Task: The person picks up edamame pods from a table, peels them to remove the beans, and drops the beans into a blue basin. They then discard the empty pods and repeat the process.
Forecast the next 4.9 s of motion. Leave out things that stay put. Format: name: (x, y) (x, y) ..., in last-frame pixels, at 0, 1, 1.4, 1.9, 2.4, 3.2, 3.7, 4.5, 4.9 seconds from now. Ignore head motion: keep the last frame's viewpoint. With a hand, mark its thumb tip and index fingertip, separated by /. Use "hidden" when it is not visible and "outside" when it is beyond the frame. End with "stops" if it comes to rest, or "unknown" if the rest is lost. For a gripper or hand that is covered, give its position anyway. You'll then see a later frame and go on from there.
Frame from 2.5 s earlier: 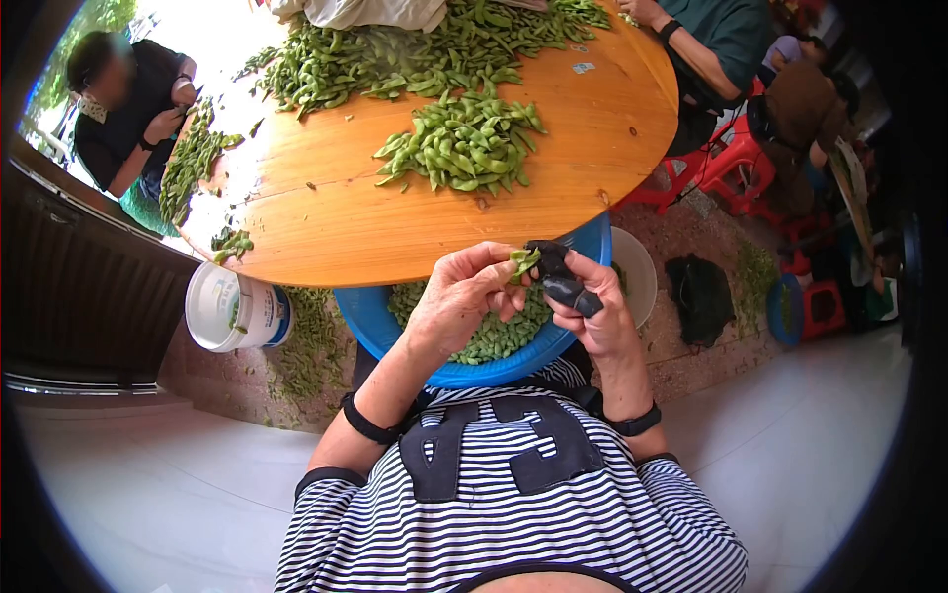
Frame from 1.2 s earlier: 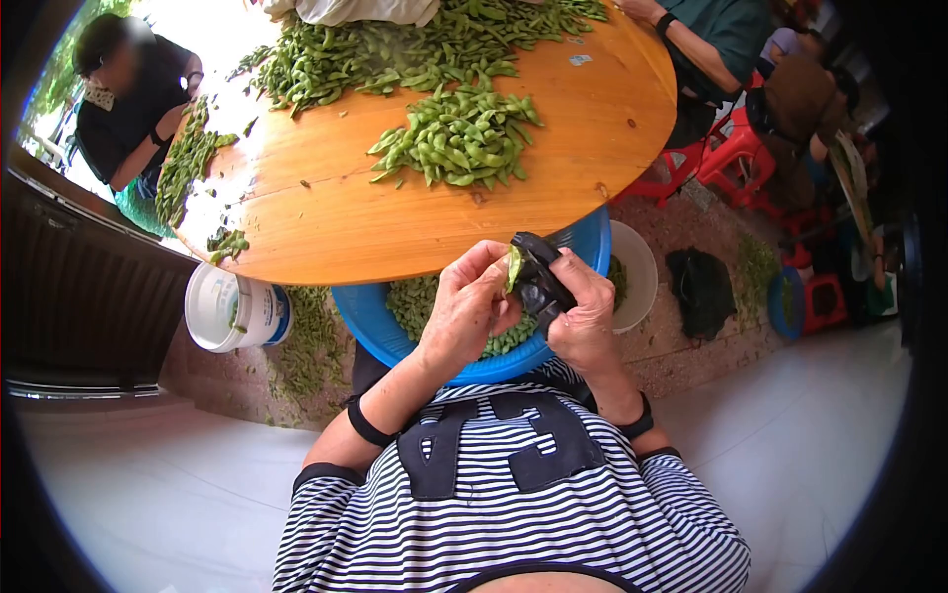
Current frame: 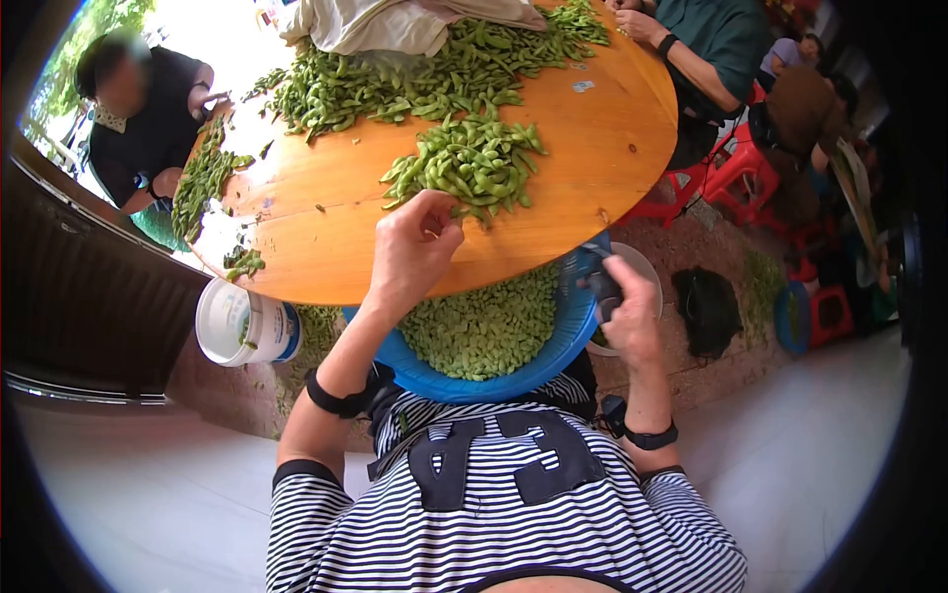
green edamame pod: (458, 212) (512, 281) (512, 288) (508, 296) (507, 291) (521, 290) (517, 293) hidden hidden
left hand: (450, 221)/(452, 208) (505, 293)/(503, 299) (519, 301)/(506, 296) (496, 290)/(505, 313) (501, 288)/(519, 289) (514, 296)/(522, 287) (504, 301)/(521, 283) (363, 295)/(351, 258) (468, 224)/(481, 206)
right hand: (605, 300)/(590, 266) (542, 294)/(513, 286) (552, 329)/(529, 293) (546, 334)/(524, 308) (547, 342)/(531, 300) (561, 332)/(544, 291) (557, 332)/(539, 291) (683, 310)/(682, 276) (661, 306)/(657, 266)

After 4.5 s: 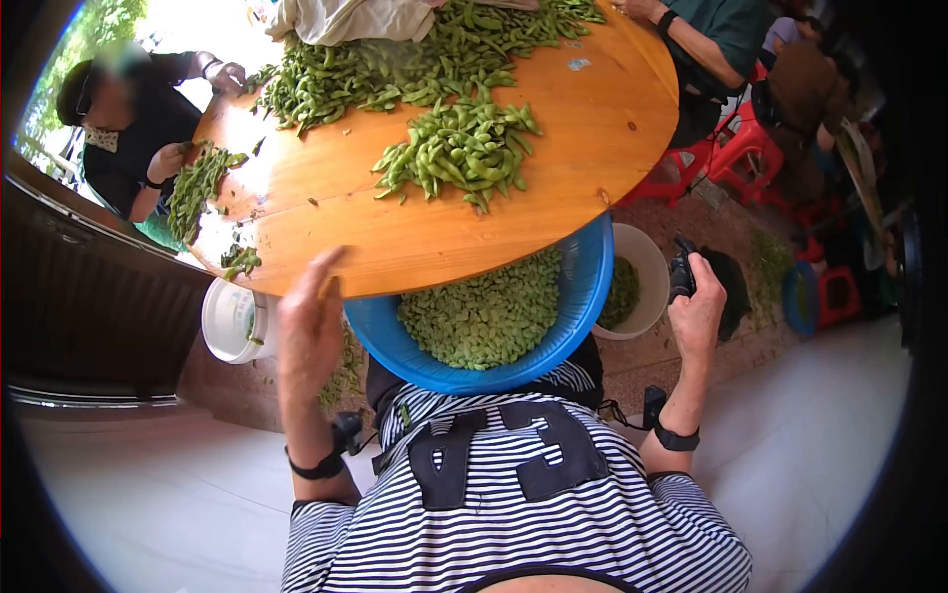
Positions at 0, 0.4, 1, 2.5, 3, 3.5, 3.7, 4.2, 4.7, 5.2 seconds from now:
green edamame pod: (477, 200) (475, 201) (509, 256) (502, 272) (524, 267) hidden hidden hidden hidden hidden
green edamame pod: hidden hidden hidden hidden hidden hidden (506, 226) (516, 270) (510, 269) (508, 282)
left hand: (355, 288)/(342, 251) (461, 211)/(473, 191) (497, 258)/(494, 257) (490, 289)/(501, 253) (497, 294)/(523, 253) (462, 182)/(481, 170) (494, 233)/(498, 213) (509, 285)/(508, 279) (512, 275)/(502, 282) (495, 273)/(517, 271)
right hand: (689, 293)/(687, 258) (666, 290)/(661, 248) (543, 284)/(515, 262) (545, 322)/(521, 282) (563, 327)/(545, 285) (658, 289)/(655, 254) (578, 289)/(561, 251) (554, 293)/(527, 269) (566, 313)/(537, 273) (550, 330)/(527, 282)

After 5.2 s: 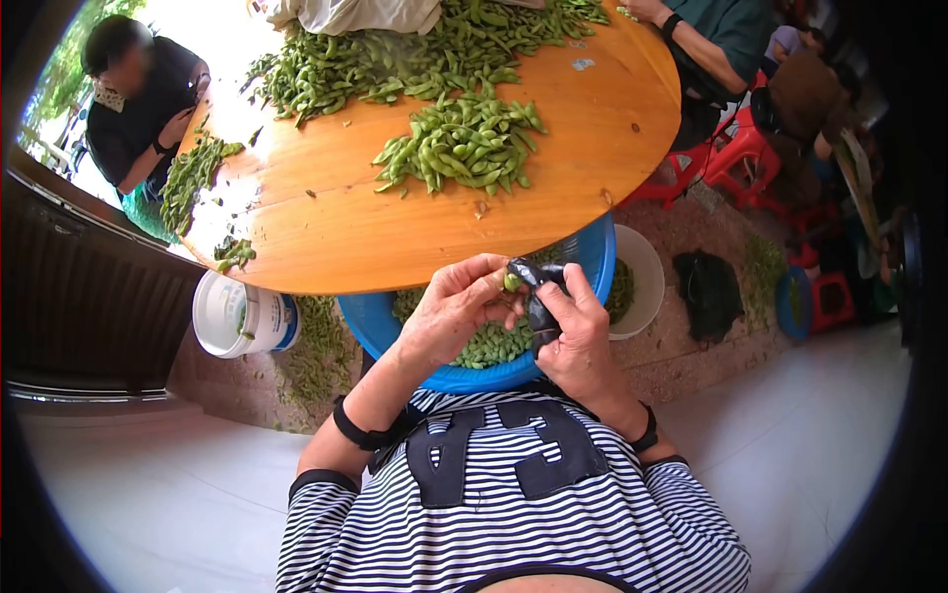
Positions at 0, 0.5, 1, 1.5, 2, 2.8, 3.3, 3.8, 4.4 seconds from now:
green edamame pod: hidden hidden hidden hidden hidden (446, 201) (515, 252) (520, 242) (529, 267)
left hand: (500, 271)/(521, 270) (499, 275)/(524, 276) (493, 268)/(516, 270) (503, 275)/(522, 260) (494, 287)/(515, 267) (440, 215)/(438, 198) (506, 261)/(507, 248) (509, 258)/(510, 249) (513, 281)/(504, 282)
right hand: (554, 329)/(532, 281) (555, 315)/(535, 279) (542, 333)/(527, 286) (560, 315)/(546, 273) (548, 336)/(530, 288) (604, 298)/(586, 259) (551, 281)/(524, 269) (559, 286)/(529, 282) (568, 285)/(535, 285)

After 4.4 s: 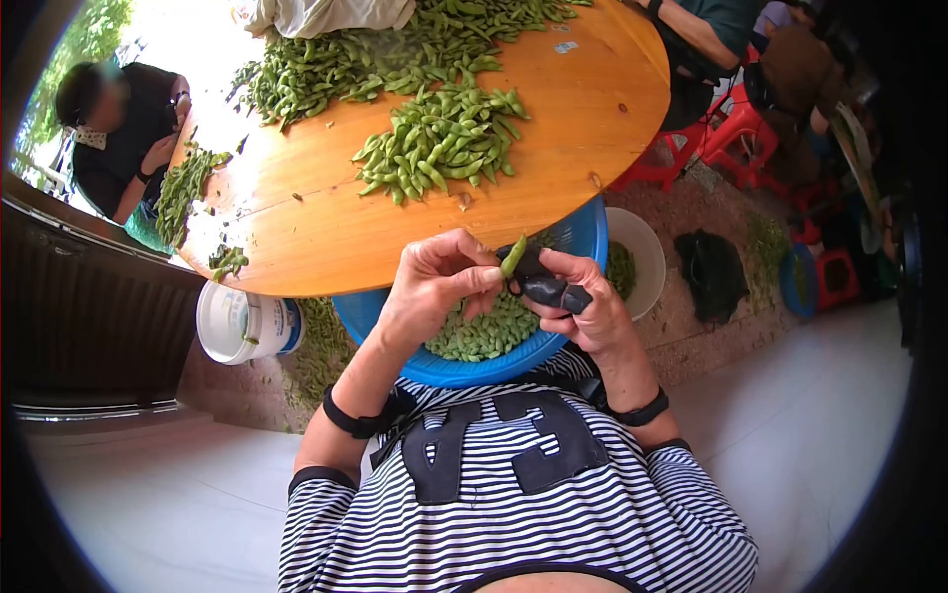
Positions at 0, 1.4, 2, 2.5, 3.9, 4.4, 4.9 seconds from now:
green edamame pod: (512, 256) (515, 234) (510, 243) (513, 275) hidden hidden hidden
green edamame pod husk: hidden hidden hidden hidden hidden (524, 297) (646, 240)
left hand: (496, 272)/(488, 274) (500, 233)/(517, 220) (502, 258)/(514, 253) (503, 263)/(510, 268) (454, 259)/(457, 241) (510, 295)/(512, 303) (490, 237)/(495, 225)
right hand: (554, 273)/(520, 274) (550, 287)/(539, 242) (540, 280)/(546, 241) (550, 317)/(534, 271) (664, 282)/(667, 244) (555, 299)/(556, 279) (679, 268)/(679, 239)

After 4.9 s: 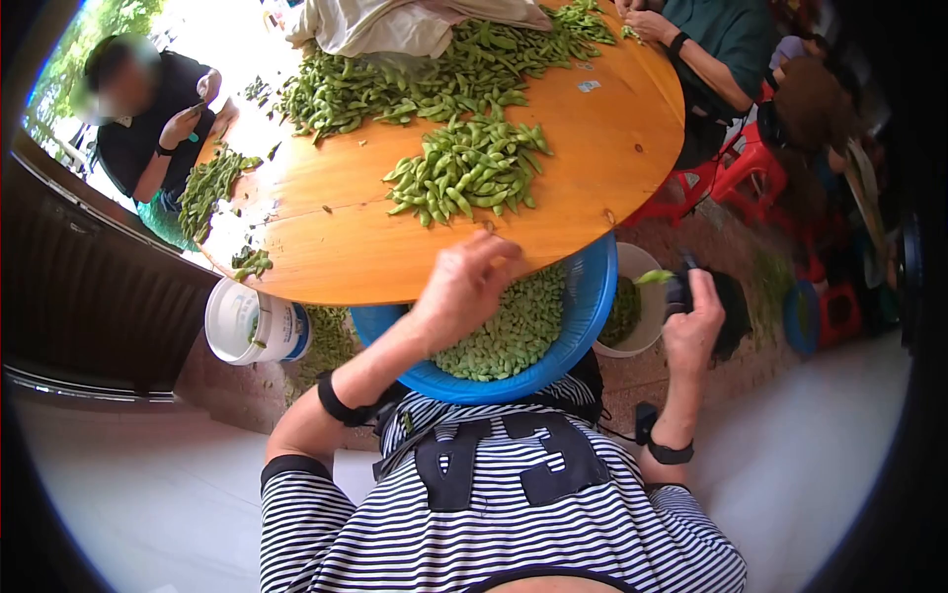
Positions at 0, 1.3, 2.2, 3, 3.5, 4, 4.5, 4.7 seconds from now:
green edamame pod: hidden (528, 268) (526, 269) (646, 250) hidden hidden hidden hidden
green edamame pod: hidden hidden hidden hidden hidden (523, 256) (533, 274) (531, 279)
left hand: (511, 265)/(516, 253) (513, 273)/(513, 271) (519, 267)/(518, 274) (520, 333)/(530, 325) (478, 213)/(483, 195) (518, 271)/(509, 265) (519, 291)/(513, 289) (519, 286)/(510, 280)
right hand: (682, 302)/(684, 276) (561, 285)/(536, 269) (567, 318)/(550, 283) (666, 306)/(661, 257) (629, 301)/(616, 261) (552, 285)/(524, 263) (569, 290)/(535, 284) (565, 303)/(536, 291)

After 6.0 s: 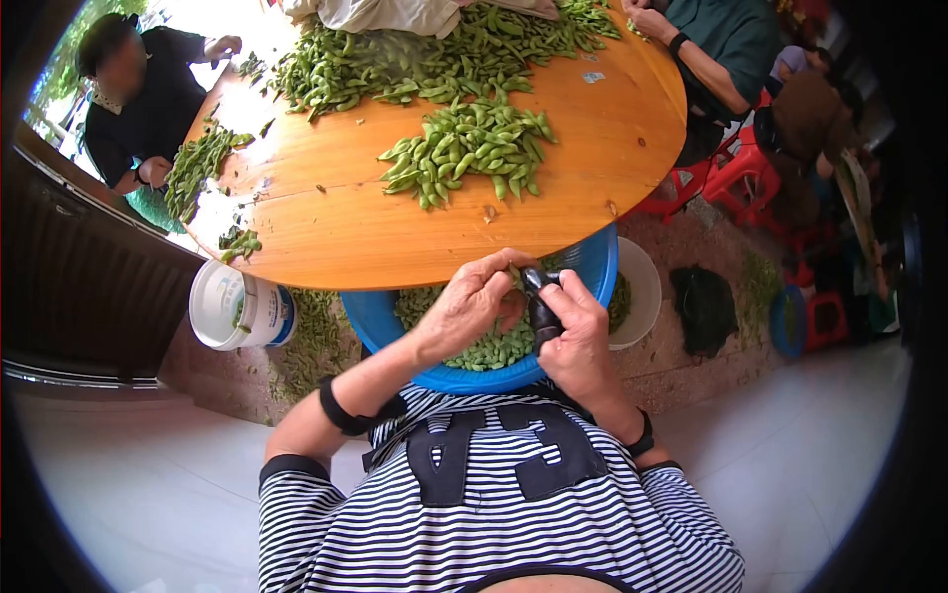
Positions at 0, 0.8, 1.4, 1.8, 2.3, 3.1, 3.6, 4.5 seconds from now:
green edamame pod: (517, 277) (532, 273) (541, 272) (541, 275) (535, 284) hidden hidden hidden
green edamame pod: (499, 187) (499, 187) (499, 187) (499, 187) (499, 187) (520, 221) (532, 243) (527, 264)
left hand: (512, 274)/(540, 271) (523, 277)/(533, 294) (520, 298)/(527, 279) (526, 272)/(531, 273) (532, 290)/(521, 304) (480, 198)/(505, 180) (519, 248)/(525, 257) (527, 277)/(518, 278)
right hand: (550, 329)/(533, 290) (586, 279)/(549, 280) (553, 290)/(552, 253) (545, 293)/(538, 254) (551, 306)/(550, 273) (690, 291)/(692, 266) (556, 283)/(538, 268) (568, 312)/(544, 271)

